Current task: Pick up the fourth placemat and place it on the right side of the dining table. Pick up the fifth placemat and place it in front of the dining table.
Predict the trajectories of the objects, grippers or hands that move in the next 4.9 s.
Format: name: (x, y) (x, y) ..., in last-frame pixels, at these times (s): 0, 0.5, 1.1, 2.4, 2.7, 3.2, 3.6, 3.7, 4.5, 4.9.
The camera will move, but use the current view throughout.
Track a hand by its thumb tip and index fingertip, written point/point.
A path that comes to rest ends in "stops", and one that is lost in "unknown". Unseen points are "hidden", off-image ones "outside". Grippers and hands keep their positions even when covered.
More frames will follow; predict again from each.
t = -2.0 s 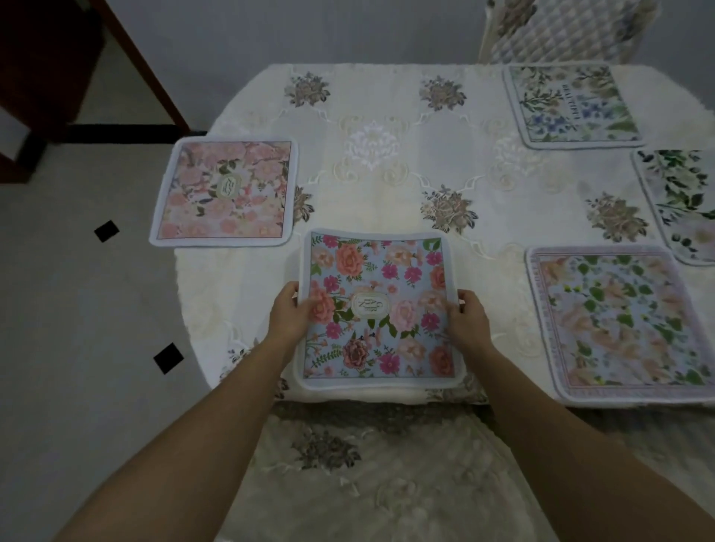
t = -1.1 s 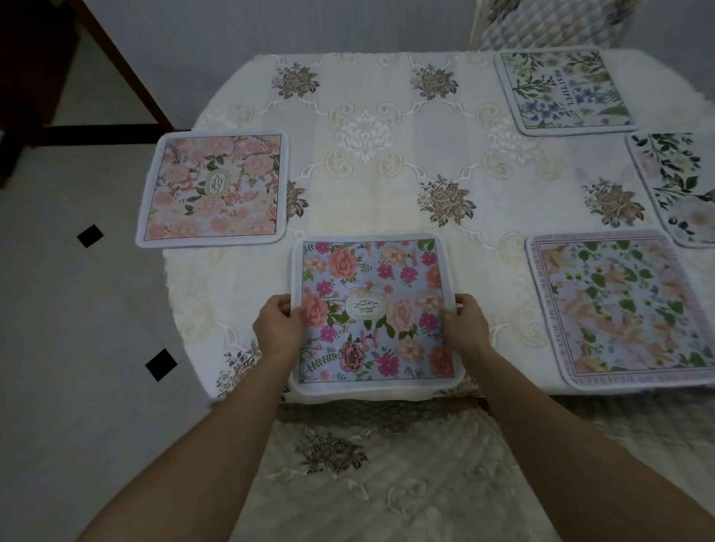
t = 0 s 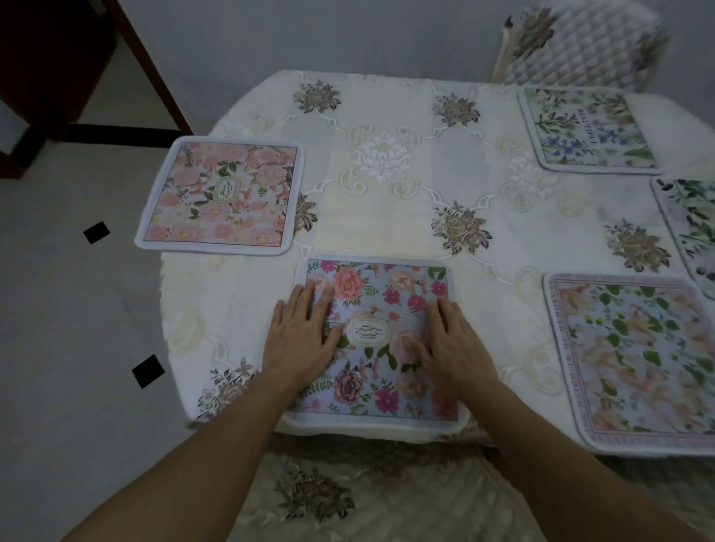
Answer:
left hand: (341, 323)/(327, 284) (349, 291)/(328, 238) (312, 307)/(291, 246) outside outside outside outside outside outside (88, 28)/(116, 22)
right hand: (411, 334)/(438, 298) (428, 298)/(445, 252) (385, 301)/(402, 253) outside outside outside outside outside (25, 52)/(48, 41) (104, 42)/(135, 43)

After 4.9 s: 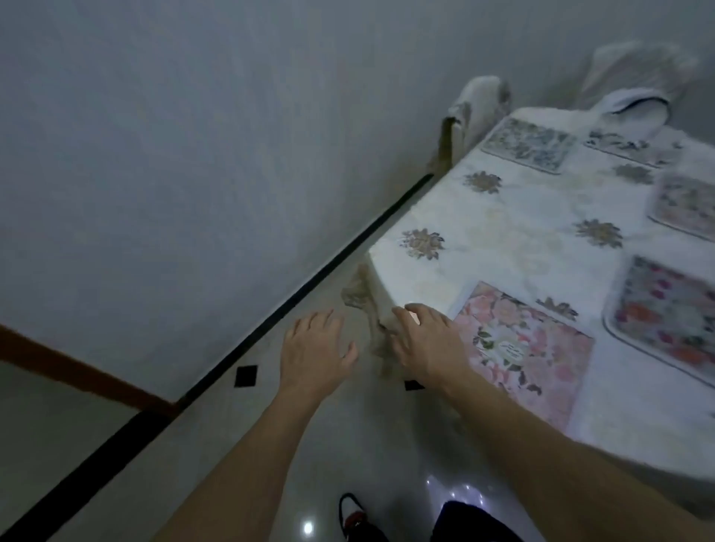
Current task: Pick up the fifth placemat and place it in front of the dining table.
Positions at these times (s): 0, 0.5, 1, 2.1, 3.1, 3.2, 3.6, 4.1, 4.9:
pale pink rose placemat: (518, 353) (518, 353) (511, 358) (526, 342) (514, 253) (488, 248) (393, 266) (324, 262) (289, 187)
left hand: (351, 347)/(337, 321) (466, 322)/(455, 302) (476, 319)/(457, 300) (488, 285)/(486, 289) (465, 200)/(457, 210) (436, 201)/(431, 209) (328, 243)/(328, 251) (253, 252)/(255, 261) (230, 160)/(233, 169)
right hand: (395, 338)/(398, 315) (564, 369)/(578, 352) (586, 375)/(599, 367) (599, 350)/(593, 360) (591, 239)/(582, 259) (559, 230)/(553, 248) (448, 227)/(444, 240) (366, 216)/(370, 230) (325, 154)/(332, 172)

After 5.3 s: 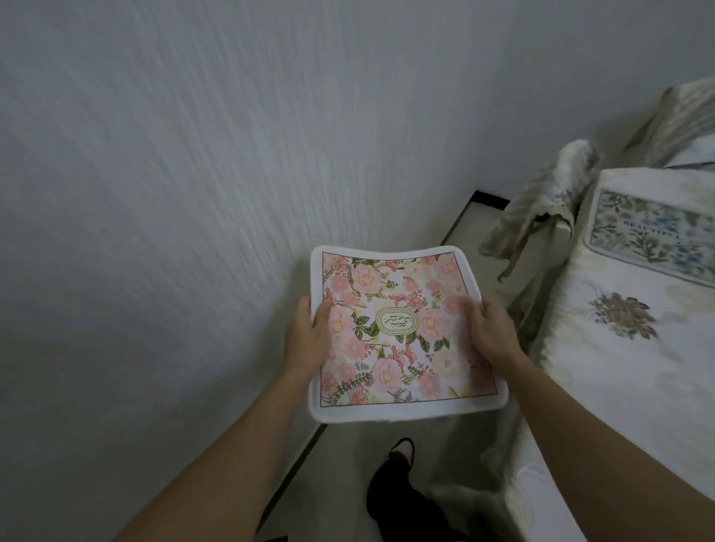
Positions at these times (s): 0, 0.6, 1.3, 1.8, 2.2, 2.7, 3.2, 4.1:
pale pink rose placemat: (401, 330) (505, 245) (682, 342) (669, 385) (644, 392) stops
left hand: (327, 303)/(330, 310) (460, 201)/(458, 209) (687, 280)/(669, 277) (694, 330)/(692, 330) (666, 339)/(662, 342) (661, 339)/(661, 344) (659, 337)/(658, 338) (643, 387)/(687, 400)
right hand: (464, 295)/(463, 310) (575, 246)/(567, 257) outside (675, 451)/(688, 474) (643, 450)/(655, 475) (637, 449)/(644, 479) (636, 452)/(650, 488) (646, 394)/(688, 425)

